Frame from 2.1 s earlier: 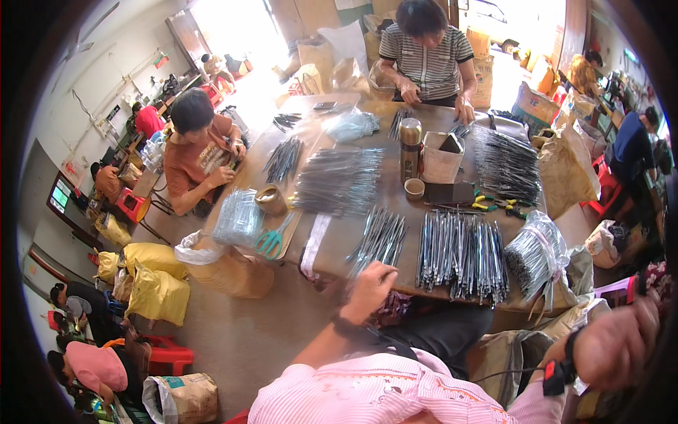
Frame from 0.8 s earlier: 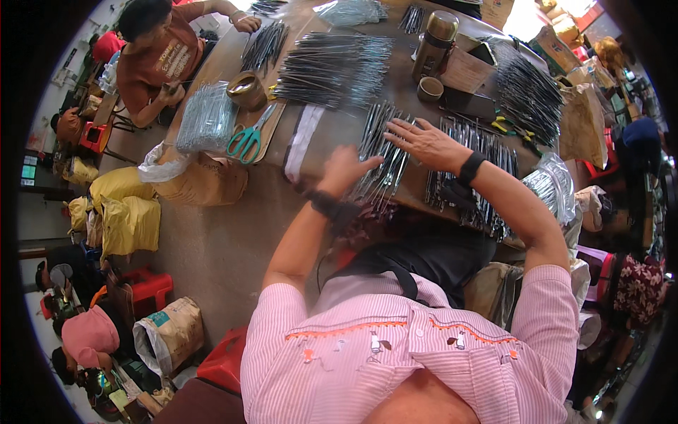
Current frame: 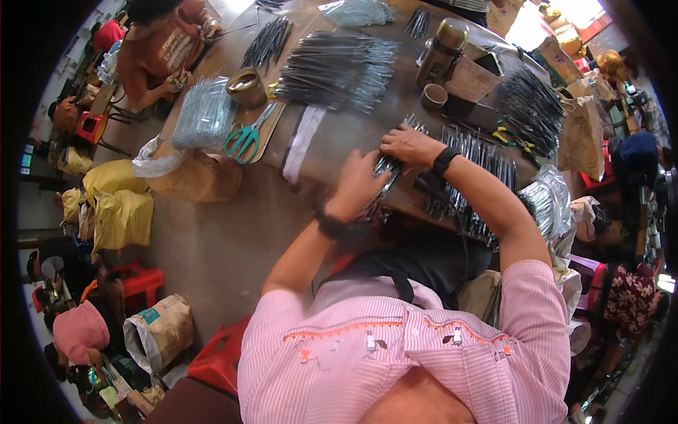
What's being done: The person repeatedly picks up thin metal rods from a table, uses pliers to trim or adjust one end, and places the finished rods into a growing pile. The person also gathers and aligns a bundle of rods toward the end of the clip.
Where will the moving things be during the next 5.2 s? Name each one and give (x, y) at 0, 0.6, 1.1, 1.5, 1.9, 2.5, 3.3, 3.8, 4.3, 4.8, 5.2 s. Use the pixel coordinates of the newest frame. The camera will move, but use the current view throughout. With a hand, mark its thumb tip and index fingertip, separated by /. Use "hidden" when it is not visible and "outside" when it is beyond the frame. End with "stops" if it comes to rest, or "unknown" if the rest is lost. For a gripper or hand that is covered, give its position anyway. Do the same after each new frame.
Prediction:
bundle of thin metal rods: (389, 166) (365, 191) (359, 191) (346, 191) (365, 147) (423, 145) (419, 154) (436, 161) (442, 194) (446, 222) (461, 244)
left hand: (386, 174)/(377, 160) (374, 224)/(367, 214) (365, 204)/(367, 197) (356, 202)/(351, 189) (382, 156)/(364, 121) (421, 179)/(415, 127) (416, 169)/(411, 152) (420, 197)/(416, 186) (409, 238)/(412, 228) (399, 263)/(401, 254) (398, 273)/(405, 260)
right hand: (404, 173)/(385, 155) (378, 198)/(368, 178) (374, 203)/(361, 183) (363, 204)/(356, 183) (368, 167)/(374, 132) (401, 146)/(410, 125) (395, 158)/(404, 142) (412, 165)/(416, 161) (441, 207)/(444, 185) (500, 230)/(500, 220) (486, 232)/(490, 222)

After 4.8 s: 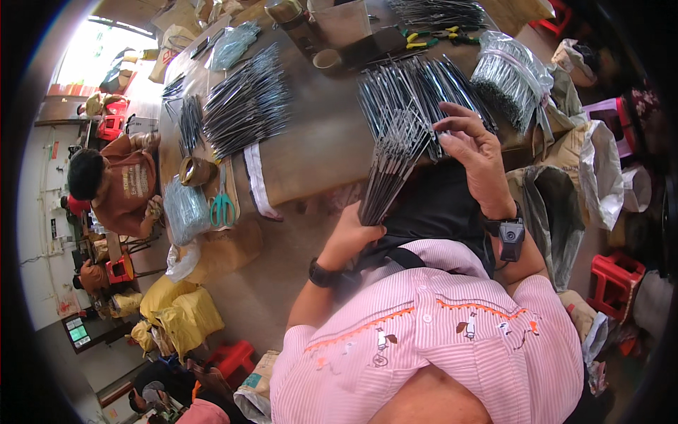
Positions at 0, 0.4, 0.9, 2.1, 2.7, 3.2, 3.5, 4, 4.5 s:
bundle of thin metal rods: (392, 167) (408, 182) (414, 185) (428, 190) (421, 191) (429, 195) (429, 197) (427, 200) (429, 204)
left hand: (383, 229)/(382, 219) (389, 239)/(391, 221) (389, 240)/(391, 222) (392, 244)/(395, 224) (397, 248)/(398, 239) (401, 248)/(402, 239) (400, 253)/(400, 243) (395, 259)/(397, 247) (395, 260)/(400, 247)
right hand: (446, 138)/(439, 128) (438, 148)/(437, 136) (441, 160)/(440, 149) (457, 152)/(461, 149) (491, 136)/(486, 133) (467, 178)/(468, 170) (479, 167)/(477, 167) (476, 170)/(467, 164) (470, 183)/(462, 179)

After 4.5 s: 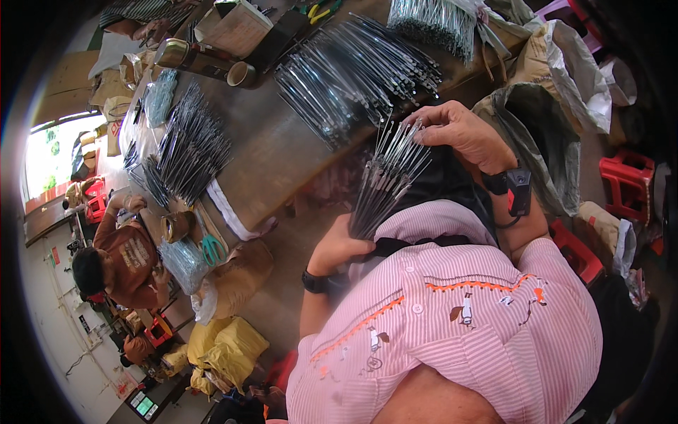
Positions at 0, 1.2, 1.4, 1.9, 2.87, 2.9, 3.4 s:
right hand: (420, 141)/(411, 138) (426, 131)/(422, 130) (430, 127)/(420, 123) (423, 139)/(415, 142) (421, 137)/(418, 138) (421, 135)/(419, 137) (433, 120)/(429, 117)

